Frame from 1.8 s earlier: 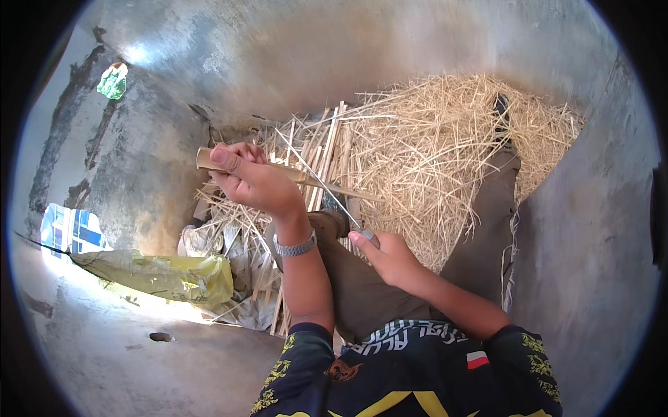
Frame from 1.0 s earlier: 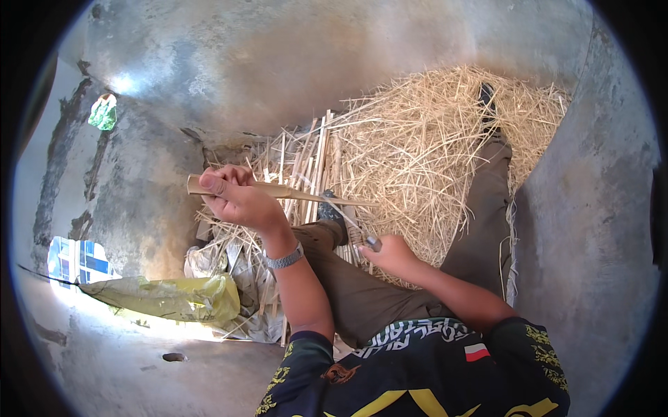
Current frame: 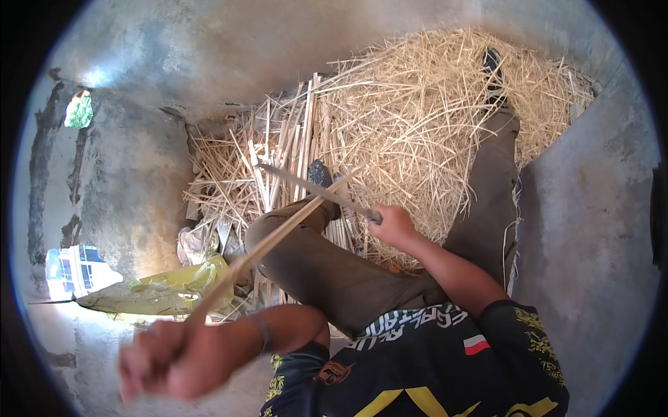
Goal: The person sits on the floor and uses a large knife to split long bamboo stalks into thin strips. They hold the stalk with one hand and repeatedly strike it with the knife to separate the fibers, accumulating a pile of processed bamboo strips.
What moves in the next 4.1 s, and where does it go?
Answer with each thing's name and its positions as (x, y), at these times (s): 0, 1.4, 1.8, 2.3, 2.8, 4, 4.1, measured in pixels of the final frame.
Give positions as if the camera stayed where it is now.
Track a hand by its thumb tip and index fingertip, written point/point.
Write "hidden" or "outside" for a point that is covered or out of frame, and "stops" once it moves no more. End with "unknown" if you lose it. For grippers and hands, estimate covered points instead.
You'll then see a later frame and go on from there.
long bamboo strip: (261, 250) (261, 197) (275, 177) (337, 176) (333, 169) stops
large steel machete: (322, 192) (414, 174) (379, 138) (404, 136) (396, 170) (501, 141) (516, 146)
left hand: (130, 386)/(151, 366) (146, 187)/(171, 161) (123, 149)/(173, 119) (227, 62)/(293, 59) (224, 60)/(283, 58) (232, 55)/(239, 27) (236, 52)/(244, 24)
right hand: (371, 221)/(375, 223) (421, 200)/(424, 205) (393, 190)/(399, 193) (423, 232)/(438, 240) (416, 262)/(429, 264) (445, 237)/(456, 246) (443, 239)/(453, 248)

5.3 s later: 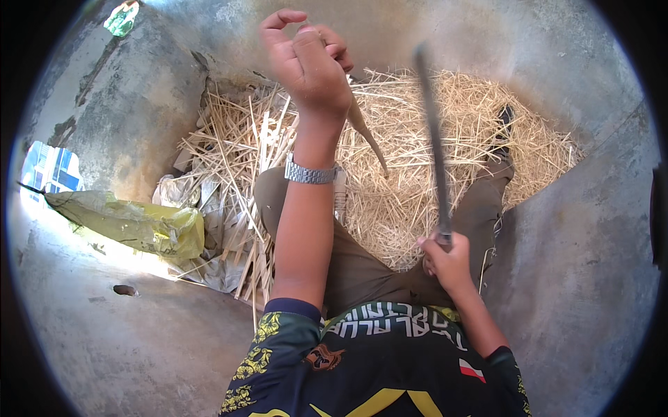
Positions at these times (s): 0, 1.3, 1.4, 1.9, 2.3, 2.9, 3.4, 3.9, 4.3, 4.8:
long bamboo strip: (360, 123) (377, 125) (376, 126) (393, 129) (388, 123) (396, 126) (403, 127) (368, 100) (347, 104) (309, 132)
large steel machete: (436, 151) (400, 176) (437, 152) (417, 186) (478, 142) (426, 171) (407, 174) (364, 121) (394, 186) (390, 188)
left hand: (316, 30)/(302, 15) (338, 34)/(329, 31) (335, 32)/(326, 28) (368, 22)/(361, 21) (361, 12)/outside (431, 10)/(443, 17) (403, 4)/(416, 17) (323, 11)/(332, 17) (260, 28)/(268, 16) (166, 58)/(184, 89)
right hand: (421, 239)/(430, 249) (416, 257)/(426, 265) (432, 247)/(439, 256) (428, 264)/(435, 272) (445, 234)/(452, 246) (420, 238)/(428, 239) (413, 221)/(419, 230) (379, 192)/(383, 201) (389, 216)/(393, 220) (388, 215)/(390, 218)

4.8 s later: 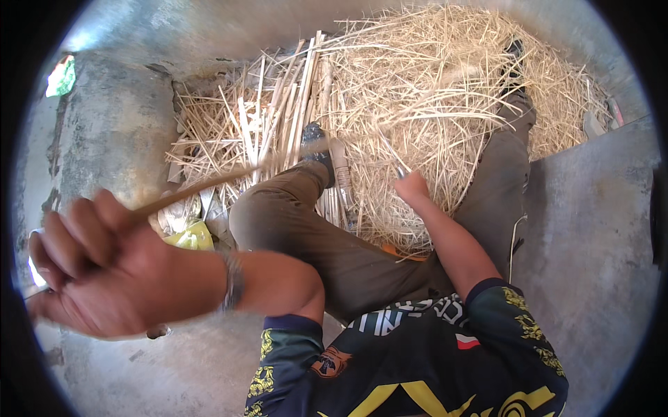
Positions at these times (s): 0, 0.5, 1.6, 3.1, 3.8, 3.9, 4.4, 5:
long bamboo strip: (245, 172) (243, 201) (212, 238) (287, 112) (258, 136) (246, 142) (246, 151) (260, 145)
large steel machete: (392, 153) (355, 124) (306, 139) (445, 74) (367, 150) (373, 147) (366, 149) (429, 77)
right hand: (397, 185)/(399, 187) (384, 168)/(387, 171) (378, 152)/(386, 152) (431, 210)/(443, 220) (415, 231)/(428, 236) (424, 224)/(437, 231) (415, 228)/(426, 237) (407, 217)/(421, 224)

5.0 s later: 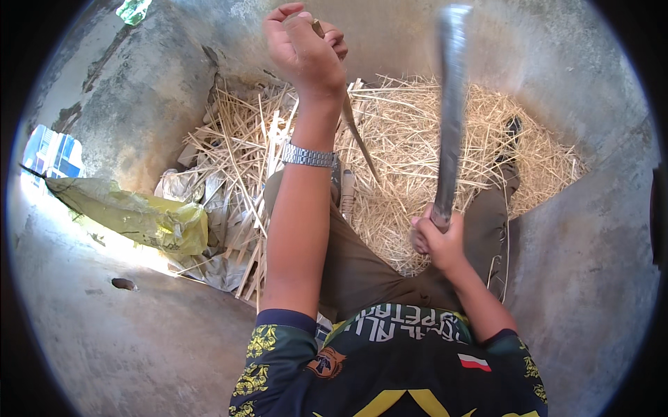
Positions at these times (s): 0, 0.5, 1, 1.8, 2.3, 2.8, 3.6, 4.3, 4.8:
long bamboo strip: (350, 120) (336, 108) (351, 113) (324, 98) (328, 98) (329, 96) (290, 93) (283, 86) (301, 83)
large steel machete: (450, 125) (385, 153) (382, 179) (388, 191) (391, 204) (395, 195) (393, 196) (394, 202) (395, 202)
left hand: (302, 16)/(297, 10) (282, 21)/(281, 13) (289, 23)/(286, 14) (258, 20)/(254, 15) (267, 15)/(263, 7) (260, 13)/(259, 6) (181, 32)/(178, 29) (214, 18)/(183, 4) (244, 10)/(207, 4)
right hand: (412, 223)/(422, 230) (397, 228)/(406, 237) (389, 215)/(393, 222) (396, 224)/(398, 231) (396, 232)/(398, 238) (396, 215)/(400, 222) (398, 224)/(399, 230) stops

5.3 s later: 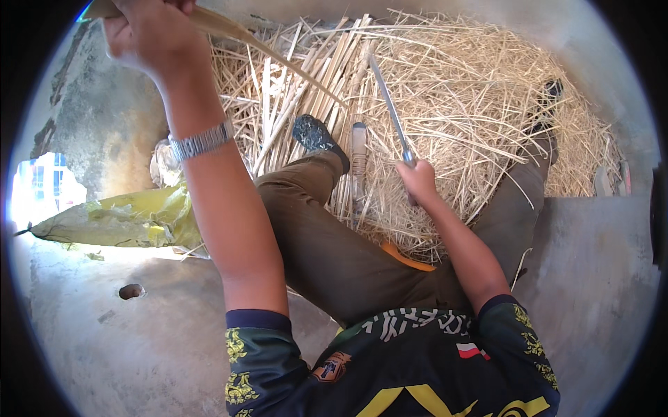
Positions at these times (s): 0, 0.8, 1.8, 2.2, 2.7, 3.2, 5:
long bamboo strip: (245, 38) (224, 44) (191, 45) (287, 32) (248, 42) (277, 55) (332, 57)
large steel machete: (391, 113) (381, 74) (405, 74) (479, 94) (450, 109) (392, 120) (374, 134)
right hand: (400, 166)/(405, 175) (375, 140)/(380, 148) (425, 177)/(435, 176) (461, 231)/(475, 232) (454, 213)/(464, 225) (416, 212)/(427, 221) (383, 194)/(387, 199)

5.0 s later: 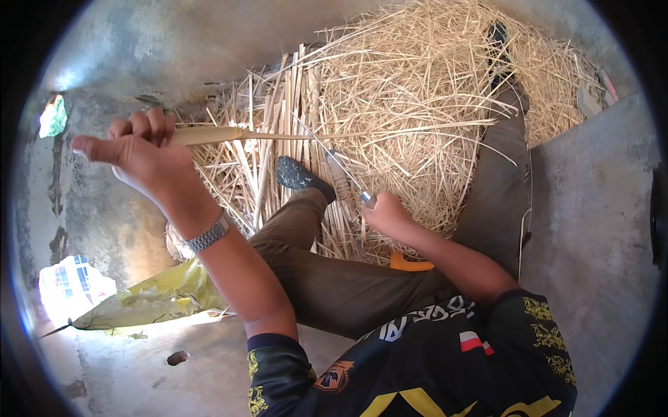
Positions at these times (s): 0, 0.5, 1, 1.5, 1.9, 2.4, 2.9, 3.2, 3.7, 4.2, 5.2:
long bamboo strip: (240, 133) (245, 116) (225, 123) (230, 120) (241, 112) (234, 155) (210, 210) (205, 251) (217, 184) (206, 134) (179, 167)
large steel machete: (336, 161) (329, 151) (342, 157) (349, 159) (358, 143) (384, 162) (355, 176) (365, 185) (341, 166) (335, 158) (375, 147)
left hand: (65, 160)/(126, 148) (81, 141)/(128, 116) (58, 177)/(103, 136) (110, 79)/(119, 131) (146, 60)/(142, 113) (59, 112)/(75, 182) (39, 221)/(58, 253) (49, 307)/(66, 310) (70, 152)/(83, 193) (140, 161)/(215, 143) (103, 205)/(175, 175)
right hand: (364, 211)/(371, 213) (359, 205)/(365, 208) (366, 188)/(375, 188) (369, 190)/(374, 190) (384, 189)/(387, 192) (392, 189)/(398, 195) (376, 204)/(380, 204) (384, 207)/(387, 207) (378, 205)/(382, 203) (372, 201)/(379, 200) (397, 188)/(402, 191)

